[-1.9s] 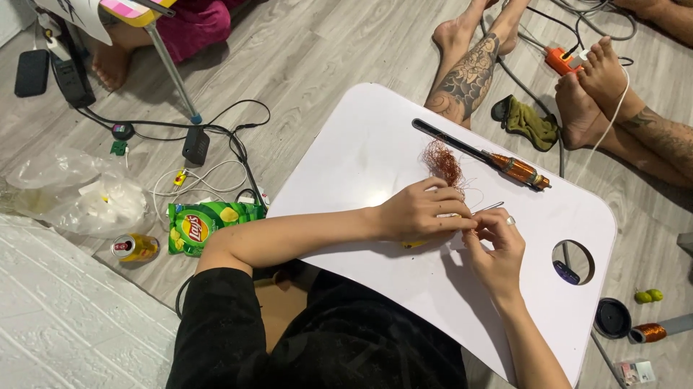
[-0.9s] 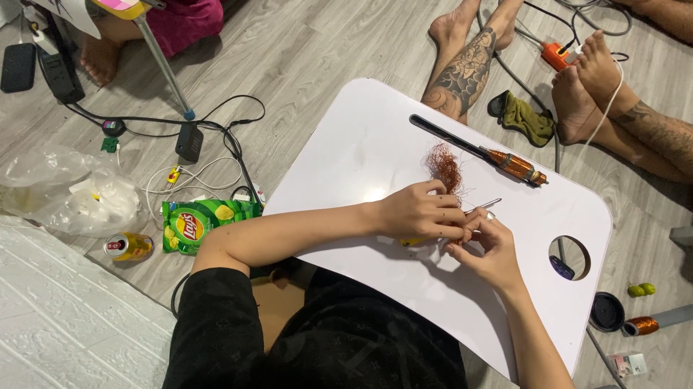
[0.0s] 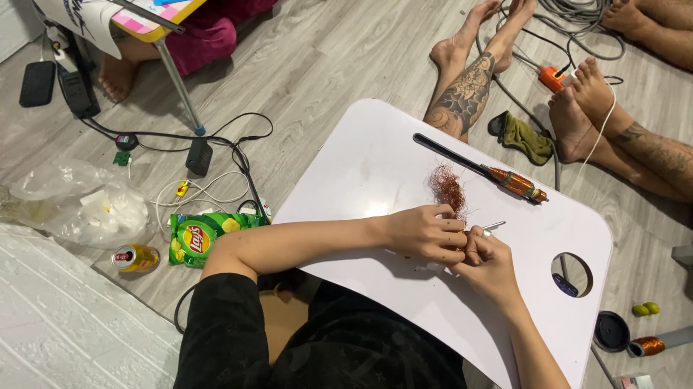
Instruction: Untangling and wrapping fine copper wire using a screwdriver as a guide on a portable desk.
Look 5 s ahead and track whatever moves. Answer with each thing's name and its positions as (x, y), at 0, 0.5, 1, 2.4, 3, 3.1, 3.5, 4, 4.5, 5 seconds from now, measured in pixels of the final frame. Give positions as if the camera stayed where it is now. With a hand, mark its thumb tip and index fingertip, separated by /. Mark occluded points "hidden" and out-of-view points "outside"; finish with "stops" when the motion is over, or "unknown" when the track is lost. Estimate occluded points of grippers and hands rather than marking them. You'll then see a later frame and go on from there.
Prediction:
yellow and red screwdriver: (466, 233) (464, 235) (439, 248) (442, 245) (444, 243) (446, 244) (442, 244) (441, 245) (440, 245) (444, 240)
left hand: (464, 271)/(457, 252) (466, 265)/(460, 254) (461, 243)/(457, 240) (457, 232)/(463, 237) (453, 230)/(452, 233) (454, 232)/(453, 235) (452, 231)/(452, 235) (449, 236)/(445, 236) (453, 236)/(456, 232) (456, 245)/(455, 239)
right hand: (445, 262)/(478, 267) (445, 259)/(484, 269) (457, 253)/(470, 256) (480, 244)/(475, 245) (480, 247)/(477, 245) (481, 244)/(477, 240) (481, 254)/(478, 251) (466, 243)/(464, 240) (479, 238)/(473, 235) (474, 239)/(470, 238)

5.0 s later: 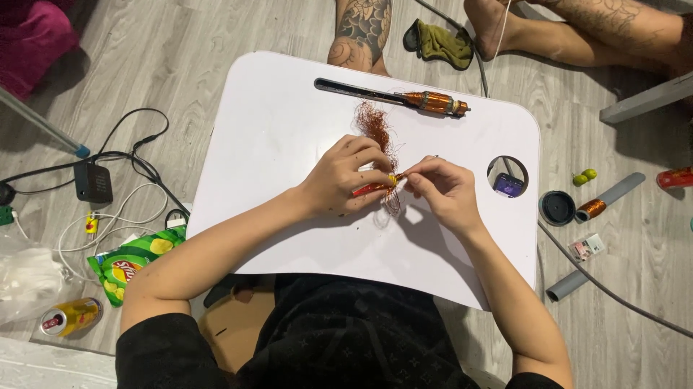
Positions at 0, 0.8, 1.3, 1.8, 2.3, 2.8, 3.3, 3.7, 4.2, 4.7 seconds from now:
tangle of fine copper wire: (374, 128) (358, 123) (351, 120) (351, 121) (352, 122) (357, 123) (354, 122) (351, 120) (346, 120) (341, 117)
left hand: (392, 189)/(391, 183) (384, 175)/(381, 172) (383, 169)/(384, 168) (388, 171)/(385, 169) (389, 175)/(387, 172) (390, 175)/(383, 173) (395, 176)/(388, 170) (396, 170)/(387, 166) (391, 168)/(385, 167) (388, 167)/(384, 165)
right hand: (411, 175)/(407, 175) (401, 178)/(399, 175) (403, 173)/(399, 171) (404, 177)/(409, 161) (409, 174)/(397, 173) (400, 176)/(400, 175) (396, 181)/(395, 183) (402, 187)/(399, 170) (392, 187)/(397, 169) (392, 186)/(396, 172)

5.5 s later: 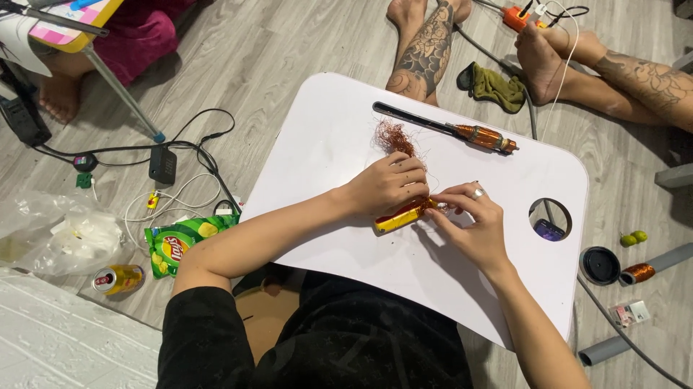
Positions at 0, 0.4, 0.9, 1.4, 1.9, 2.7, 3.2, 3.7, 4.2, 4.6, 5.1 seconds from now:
tangle of fine copper wire: (396, 139) (396, 139) (396, 139) (395, 141) (401, 143) (406, 151) (405, 147) (415, 148) (383, 128) (388, 131) (410, 140)
left hand: (428, 193)/(424, 190) (427, 193)/(424, 190) (427, 192)/(424, 189) (428, 195)/(425, 190) (425, 196)/(424, 190) (419, 197)/(424, 193) (424, 195)/(424, 193) (414, 159)/(417, 160) (356, 119)/(359, 111) (369, 121)/(376, 117) (398, 142)/(406, 138)
right hand: (428, 209)/(433, 198) (427, 209)/(433, 198) (426, 210)/(432, 199) (428, 209)/(433, 199) (438, 201)/(434, 197) (443, 201)/(436, 198) (436, 206)/(438, 198) (439, 199)/(466, 166) (436, 201)/(452, 168) (431, 205)/(444, 171) (427, 207)/(432, 174)

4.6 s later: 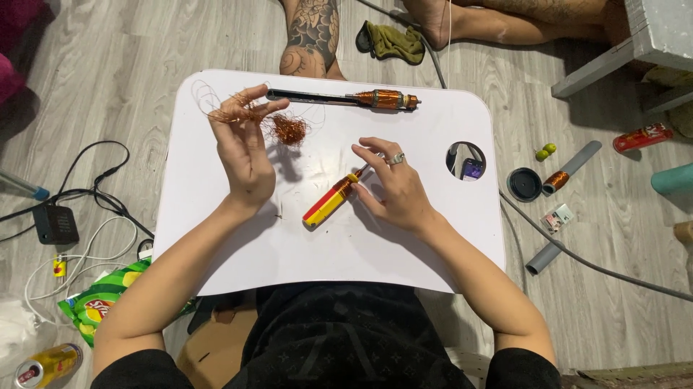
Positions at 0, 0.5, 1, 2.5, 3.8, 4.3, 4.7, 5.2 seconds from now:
tangle of fine copper wire: (273, 124) (306, 125) (302, 130) (309, 123) (306, 130) stops
smartphone with purple and white screen: (472, 170) (472, 170) (472, 170) (472, 170) (479, 186) (478, 189) (498, 195) (526, 194)
left hand: (248, 119)/(254, 114) (296, 130)/(301, 124) (299, 139)/(308, 141) (303, 153)/(306, 150) (294, 164)/(300, 150) (292, 165)/(299, 153) (299, 158)/(300, 151) (302, 158)/(301, 150)
right hand: (354, 182)/(353, 146) (351, 185)/(343, 152) (350, 189)/(339, 166) (353, 191)/(342, 178) (470, 196)/(503, 191) (499, 190)/(492, 195) (534, 200)/(505, 190) (574, 194)/(536, 170)

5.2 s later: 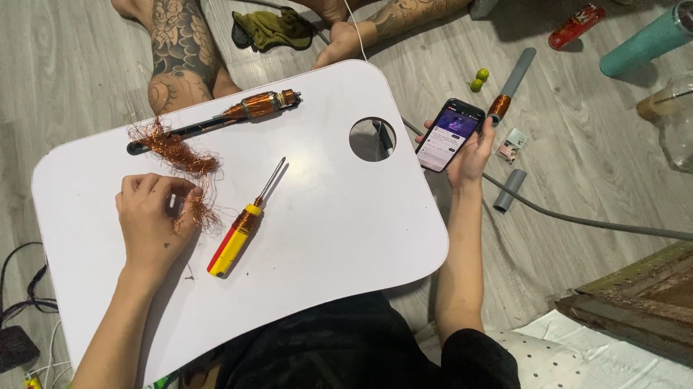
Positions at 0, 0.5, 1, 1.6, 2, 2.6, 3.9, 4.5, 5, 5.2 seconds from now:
smartphone with purple and white screen: (449, 135) (449, 136) (443, 140) (438, 140) (435, 137) (428, 142) (432, 132) (432, 123) stops
right hand: (490, 121)/(448, 107) (474, 129)/(446, 112) (469, 128)/(442, 115) (449, 154)/(441, 134) (438, 165)/(434, 123) (434, 141)/(430, 136) (424, 146)/(441, 142) (434, 152)/(438, 152) (442, 151)/(444, 150) (437, 151)/(444, 150)

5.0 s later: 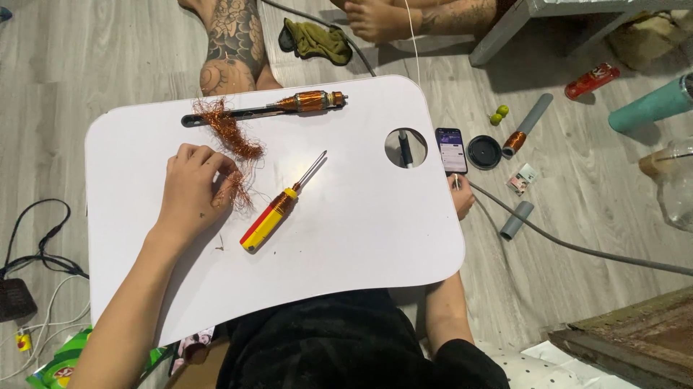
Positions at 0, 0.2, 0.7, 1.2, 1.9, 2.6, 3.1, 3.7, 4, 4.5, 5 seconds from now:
tangle of fine copper wire: (235, 140) (234, 142) (237, 143) (238, 144) (243, 145) (237, 168) stops
smartphone with purple and white screen: (452, 151) (450, 150) (449, 141) (449, 141) (451, 143) (466, 148) (272, 351) outside outside (53, 385) outside
white charging cable: (414, 39) (420, 45) (393, 51) (353, 42) stops
left hand: (228, 181)/(233, 172) (227, 180)/(233, 171) (228, 179)/(236, 170) (233, 182)/(236, 172) (237, 186)/(240, 174) (214, 218)/(210, 180) (150, 337)/(166, 309) outside/(3, 361) outside outside outside
right hand: (453, 178)/(455, 178) (449, 176)/(455, 177) (440, 161)/(448, 161) (461, 125)/(472, 109) (436, 162)/(471, 144) (475, 171)/(473, 148) outside/(263, 303) outside/(87, 339) (216, 374)/(178, 333) (340, 280)/(322, 262) (325, 291)/(313, 286)

